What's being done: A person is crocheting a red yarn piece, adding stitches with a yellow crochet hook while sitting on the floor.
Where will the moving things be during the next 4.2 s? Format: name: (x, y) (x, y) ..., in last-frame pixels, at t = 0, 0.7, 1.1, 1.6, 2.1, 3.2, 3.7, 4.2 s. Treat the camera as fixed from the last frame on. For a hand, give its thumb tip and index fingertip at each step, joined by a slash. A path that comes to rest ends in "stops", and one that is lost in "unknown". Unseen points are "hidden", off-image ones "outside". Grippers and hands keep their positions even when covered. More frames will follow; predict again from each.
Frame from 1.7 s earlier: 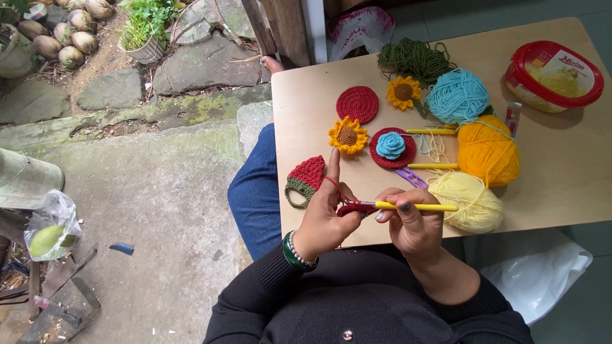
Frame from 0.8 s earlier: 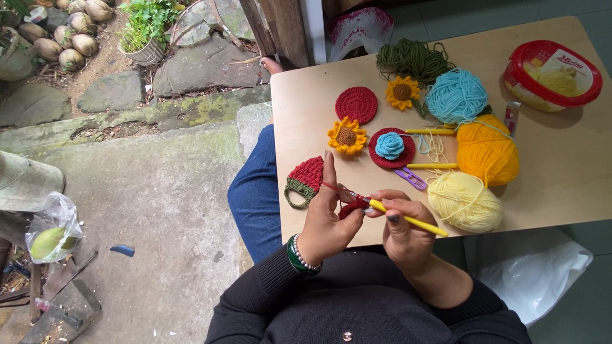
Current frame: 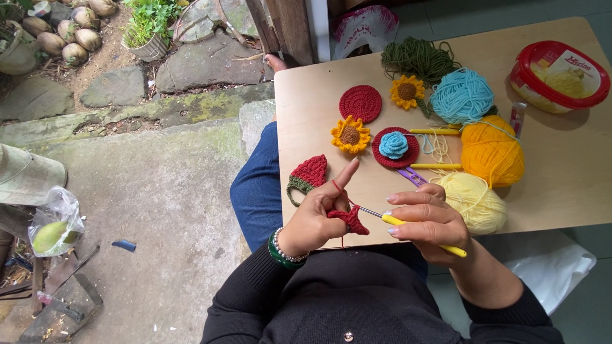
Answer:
yellow crochet hook: (411, 228) (392, 209) (394, 201) (392, 198) (396, 194) (384, 187) (410, 194) (409, 202)
red crochet piece in progress: (349, 221) (344, 203) (366, 218) (357, 215) (363, 215) (352, 216) (353, 219) (351, 200)
left hand: (348, 227)/(352, 164) (364, 210)/(340, 151) (366, 214)/(331, 144) (364, 208)/(332, 148) (357, 203)/(327, 148) (357, 206)/(344, 158) (356, 213)/(353, 161) (355, 204)/(362, 178)
right hand: (395, 237)/(388, 238) (387, 212)/(381, 205) (383, 203)/(380, 200) (388, 196)/(381, 194) (394, 196)/(387, 190) (394, 184)/(384, 181) (407, 198)/(394, 197) (392, 201)/(387, 200)

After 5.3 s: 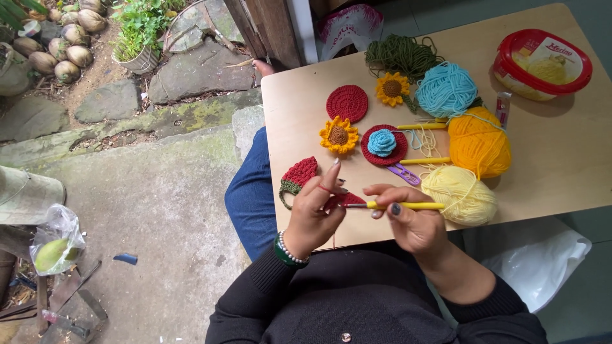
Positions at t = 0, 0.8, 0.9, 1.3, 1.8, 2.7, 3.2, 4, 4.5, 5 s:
yellow crochet hook: (393, 205) (380, 196) (378, 192) (380, 188) (375, 190) (390, 210) (394, 202) (372, 196) (373, 202) (402, 211)
red crochet piece in progress: (343, 202) (343, 208) (344, 208) (344, 212) (342, 215) (339, 216) (336, 211) (348, 216) (346, 215) (340, 219)
left hand: (338, 201)/(340, 162) (346, 206)/(331, 154) (349, 206)/(333, 152) (349, 206)/(322, 152) (351, 205)/(328, 155) (343, 210)/(326, 161) (346, 211)/(335, 165) (350, 205)/(306, 148) (352, 203)/(321, 154) (349, 219)/(337, 161)
right hand: (391, 205)/(377, 203) (373, 194)/(365, 191) (372, 191)/(363, 187) (374, 185)/(367, 180) (374, 185)/(365, 181) (372, 220)/(370, 214) (388, 209)/(380, 206) (366, 194)/(359, 192) (364, 209)/(361, 200) (386, 219)/(383, 218)

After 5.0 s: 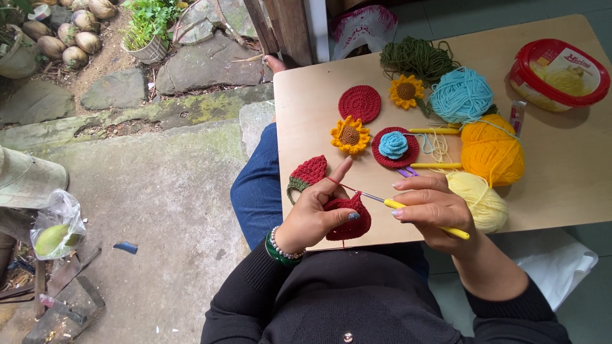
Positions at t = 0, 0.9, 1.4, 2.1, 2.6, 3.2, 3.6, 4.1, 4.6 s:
yellow crochet hook: (413, 213) (384, 195) (386, 194) (391, 184) (388, 189) (387, 191) (385, 189) (382, 186) (377, 186)
left hand: (358, 218)/(348, 159) (369, 209)/(331, 141) (368, 210)/(327, 138) (354, 203)/(327, 146) (352, 197)/(323, 142) (351, 196)/(324, 139) (349, 198)/(326, 138) (354, 203)/(326, 141) (350, 198)/(314, 138)
right hand: (397, 220)/(393, 219) (367, 194)/(366, 190) (375, 195)/(367, 189) (388, 182)/(381, 176) (378, 189)/(373, 180) (377, 193)/(372, 182) (378, 190)/(370, 180) (381, 187)/(371, 179) (370, 187)/(362, 178)

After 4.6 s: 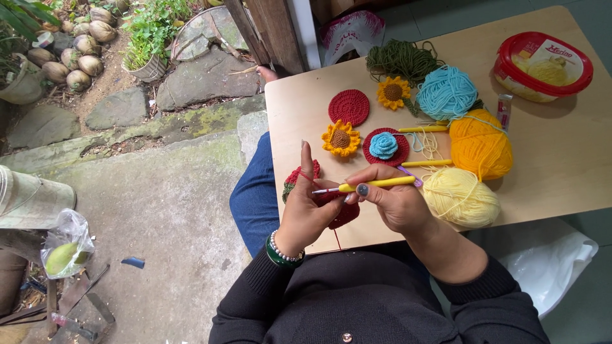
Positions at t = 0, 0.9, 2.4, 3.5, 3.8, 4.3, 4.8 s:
yellow crochet hook: (365, 186) (384, 181) (385, 218) (375, 184) (371, 186) (368, 186) (365, 189)
red crochet piece in progress: (341, 209) (338, 211) (332, 192) (340, 207) (337, 208) (339, 207) (332, 191)
left hand: (341, 200)/(302, 143) (351, 215)/(344, 174) (324, 190)/(329, 161) (337, 203)/(323, 153) (341, 200)/(325, 152) (346, 206)/(329, 155) (340, 188)/(307, 159)
right hand: (358, 188)/(350, 180) (382, 185)/(372, 185) (370, 223)/(363, 218) (375, 179)/(366, 176) (371, 182)/(362, 180) (366, 180)/(358, 178) (363, 185)/(357, 177)

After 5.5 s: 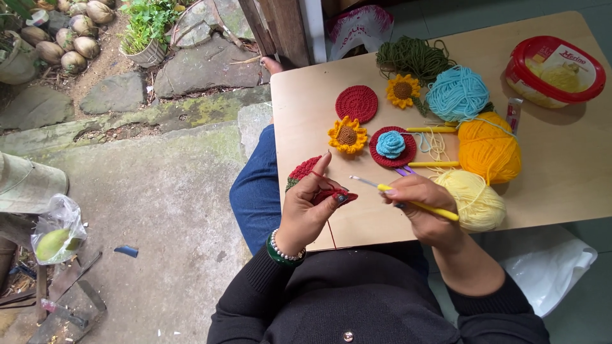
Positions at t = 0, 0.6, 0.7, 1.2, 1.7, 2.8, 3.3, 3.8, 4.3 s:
yellow crochet hook: (404, 197) (406, 205) (403, 205) (401, 205) (397, 214) (384, 191) (398, 196) (415, 187) (417, 196)
red crochet piece in progress: (337, 198) (341, 203) (343, 204) (345, 207) (349, 212) (349, 211) (350, 215) (346, 206) (344, 203)
left hand: (344, 197)/(327, 153) (349, 201)/(329, 157) (348, 200)/(330, 160) (363, 203)/(357, 185) (350, 202)/(348, 186) (352, 203)/(343, 164) (349, 200)/(346, 168) (346, 195)/(341, 169) (352, 200)/(338, 161)
right hand: (388, 203)/(386, 197) (401, 208)/(394, 200) (400, 207)/(393, 200) (398, 208)/(392, 199) (385, 215)/(382, 207) (392, 187)/(383, 181) (399, 194)/(391, 188) (429, 179)/(414, 182) (416, 192)/(401, 194)

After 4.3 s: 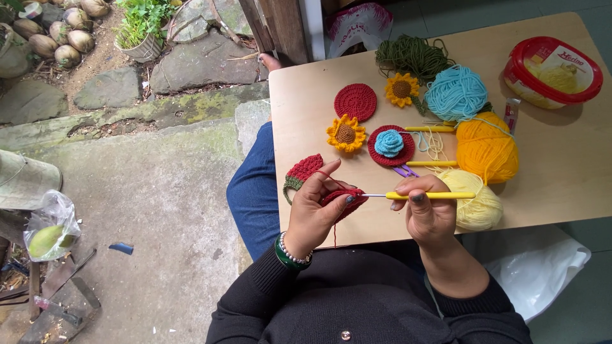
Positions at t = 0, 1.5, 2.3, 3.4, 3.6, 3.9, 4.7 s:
yellow crochet hook: (417, 196) (397, 178) (403, 173) (382, 187) (382, 185) (382, 187) (377, 192)
left hand: (352, 199)/(338, 161) (353, 204)/(348, 165) (350, 202)/(345, 168) (345, 193)/(326, 156) (345, 192)/(327, 155) (347, 195)/(330, 156) (342, 190)/(315, 157)
right hand: (417, 191)/(401, 193) (383, 168)/(383, 184) (381, 174)/(384, 176) (357, 192)/(366, 177) (357, 189)/(372, 175) (358, 190)/(374, 175) (352, 198)/(367, 181)

